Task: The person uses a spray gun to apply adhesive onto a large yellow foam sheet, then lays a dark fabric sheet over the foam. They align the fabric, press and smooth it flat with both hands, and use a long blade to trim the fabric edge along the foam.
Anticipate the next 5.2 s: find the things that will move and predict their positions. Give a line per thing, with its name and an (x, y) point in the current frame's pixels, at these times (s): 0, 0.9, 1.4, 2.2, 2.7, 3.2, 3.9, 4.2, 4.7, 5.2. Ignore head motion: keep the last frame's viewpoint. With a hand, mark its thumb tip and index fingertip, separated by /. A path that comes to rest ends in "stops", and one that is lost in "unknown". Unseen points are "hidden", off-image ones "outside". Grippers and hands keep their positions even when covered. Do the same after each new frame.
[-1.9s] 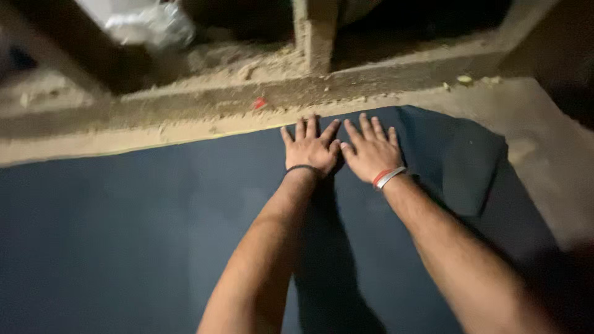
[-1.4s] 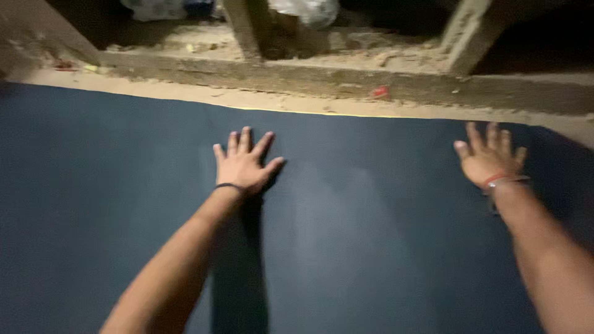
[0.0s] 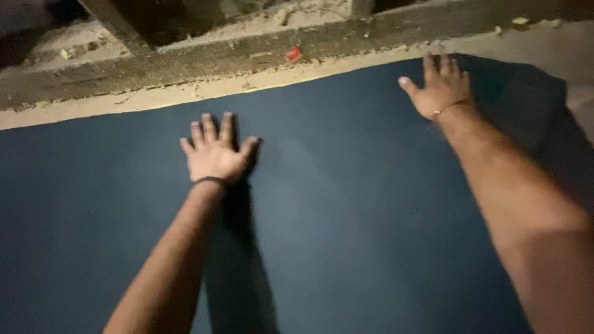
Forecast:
long metal blade: hidden hidden hidden outside outside outside outside outside outside (93, 232)
left hand: (256, 139)/(224, 112) (370, 253)/(361, 212) outside outside (232, 285)/(211, 247) (243, 157)/(227, 129) (268, 189)/(255, 153) (199, 280)/(181, 243) outside (174, 223)/(169, 218)
right hand: (403, 79)/(430, 49) (420, 254)/(468, 227) outside/(491, 331) outside (275, 279)/(287, 234) (274, 169)/(289, 131) (290, 124)/(306, 92) (237, 175)/(248, 133) (180, 240)/(178, 196) (194, 214)/(196, 208)

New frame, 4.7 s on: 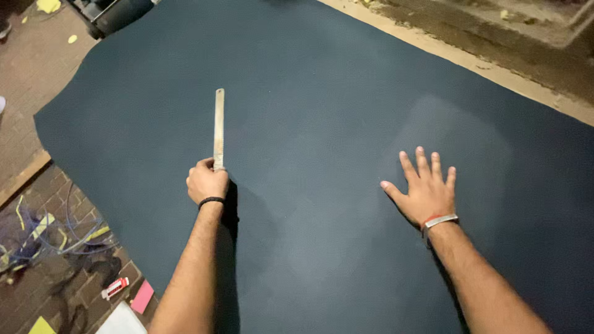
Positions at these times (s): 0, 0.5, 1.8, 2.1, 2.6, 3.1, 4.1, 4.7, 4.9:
long metal blade: (219, 135) (384, 141) (507, 105) (486, 94) (480, 97) (523, 119) outside outside outside
left hand: (221, 166)/(211, 161) (395, 170)/(383, 161) (470, 125)/(459, 91) (470, 126)/(458, 92) (465, 124)/(453, 91) (456, 120)/(444, 89) (593, 212)/(593, 171) outside outside
right hand: (383, 183)/(403, 153) (413, 177)/(410, 171) (551, 134)/(552, 128) (519, 119)/(522, 114) (524, 130)/(520, 119) (569, 157)/(566, 136) outside outside outside

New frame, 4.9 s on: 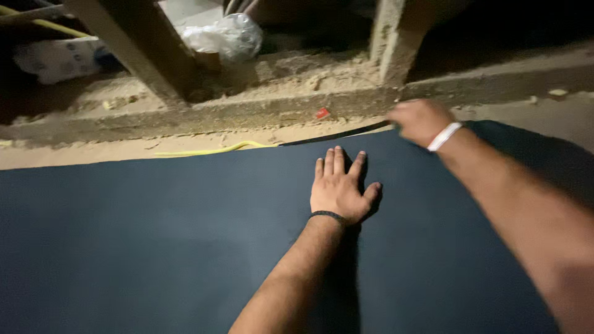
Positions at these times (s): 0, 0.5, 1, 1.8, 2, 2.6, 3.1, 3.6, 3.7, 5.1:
long metal blade: (341, 135) (353, 136) (397, 128) (379, 164) (377, 161) (355, 168) (357, 149) (329, 164) (330, 165) (287, 311)
thin yellow foam strip: (213, 151) (213, 151) (213, 151) (213, 151) (213, 151) (214, 149) (214, 148) (355, 112) (356, 114) outside
thin yellow foam strip: hidden (462, 115) (462, 115) (462, 115) (462, 115) (462, 115) (462, 115) (462, 115) (459, 116) outside
left hand: (376, 184)/(359, 150) (376, 184)/(360, 149) (374, 183)/(358, 149) (354, 153)/(344, 146) (303, 152)/(299, 141) (234, 138)/(231, 140) (243, 123)/(241, 127) (394, 120)/(390, 122) (394, 125)/(392, 125) outside
right hand: (405, 128)/(391, 117) (419, 134)/(405, 120) (456, 128)/(438, 107) (415, 217)/(412, 214) (418, 216)/(418, 212) (395, 214)/(397, 209) (385, 211)/(388, 207) (370, 215)/(371, 208) (370, 216)/(370, 210) outside

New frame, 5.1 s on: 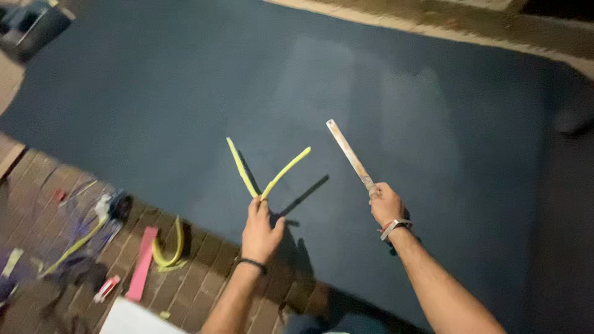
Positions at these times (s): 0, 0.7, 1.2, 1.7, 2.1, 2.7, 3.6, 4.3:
dark fabric sheet backed with yellow foam: (306, 139) (306, 139) (306, 139) (306, 139) (306, 139) (314, 126) (342, 130) (392, 148)
long metal blade: (353, 161) (256, 188) (225, 163) (208, 138) (162, 170) (235, 133) (335, 170) outside
thin yellow foam strip: (242, 170) (106, 290) outside hidden hidden hidden hidden hidden
thin yellow foam strip: (284, 172) (128, 313) outside hidden hidden hidden hidden hidden
left hand: (281, 219)/(263, 201) (164, 294)/(150, 292) (136, 290)/(130, 283) (144, 237)/(145, 231) (138, 194)/(140, 189) (120, 143)/(126, 156) (154, 164)/(164, 131) (345, 267)/(364, 247)
right hand: (373, 192)/(372, 191) (269, 217)/(272, 216) (242, 194)/(246, 193) (223, 166)/(227, 167) (185, 173)/(187, 176) (234, 165)/(236, 167) (304, 193)/(302, 189) (381, 306)/(380, 297)

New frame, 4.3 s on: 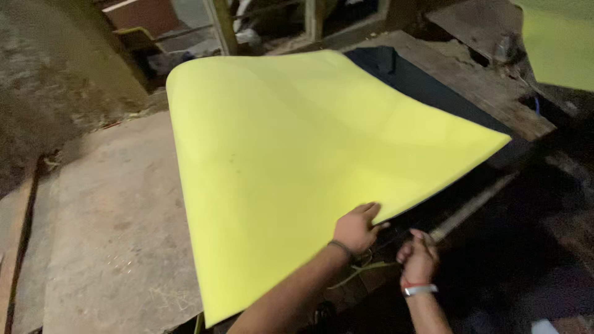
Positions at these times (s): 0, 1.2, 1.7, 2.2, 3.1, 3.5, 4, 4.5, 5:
dark fabric sheet backed with yellow foam: (316, 158) (312, 162) (216, 212) (202, 217) (166, 226) stops
long metal blade: (467, 212) (424, 167) (305, 238) (270, 271) (263, 235) (263, 211) (257, 222) (252, 224) (249, 224)
left hand: (383, 225)/(378, 204) (210, 207)/(206, 209) (83, 286)/(75, 287) (77, 333)/(58, 333) (156, 271)/(139, 258) (159, 246)/(159, 247) (151, 242)/(151, 245) (149, 240)/(148, 241) (154, 242)/(159, 241)
right hand: (420, 230)/(414, 228) (404, 205)/(401, 197) (316, 277)/(309, 271) (294, 297)/(289, 300) (281, 266)/(279, 268) (275, 246)/(279, 258) (275, 257)/(280, 271) (264, 257)/(271, 272) (264, 258)/(271, 272)

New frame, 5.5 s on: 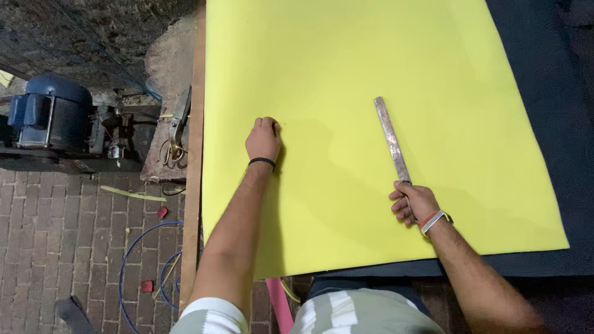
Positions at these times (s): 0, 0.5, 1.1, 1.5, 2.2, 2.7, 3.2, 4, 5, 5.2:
dark fabric sheet backed with yellow foam: (371, 130) (371, 130) (371, 130) (371, 130) (355, 122) (349, 126) (352, 121) (342, 106) (316, 125) (318, 124)
long metal blade: (393, 144) (388, 140) (380, 129) (372, 126) (491, 95) (447, 141) (423, 136) (370, 141) (349, 132) (349, 133)
left hand: (275, 125)/(274, 125) (279, 121)/(277, 120) (267, 193)/(272, 196) (240, 274)/(242, 284) (341, 212)/(348, 188) (313, 218)/(324, 207) (306, 215)/(313, 201) (399, 199)/(407, 183) (381, 166)/(363, 156) (391, 167)/(364, 150)
right hand: (398, 184)/(395, 200) (393, 180)/(391, 195) (378, 162)/(375, 175) (366, 164)/(364, 169) (466, 134)/(471, 137) (467, 173)/(463, 174) (437, 175)/(460, 161) (525, 227)/(554, 219) (441, 205)/(432, 185) (475, 191)/(471, 181)

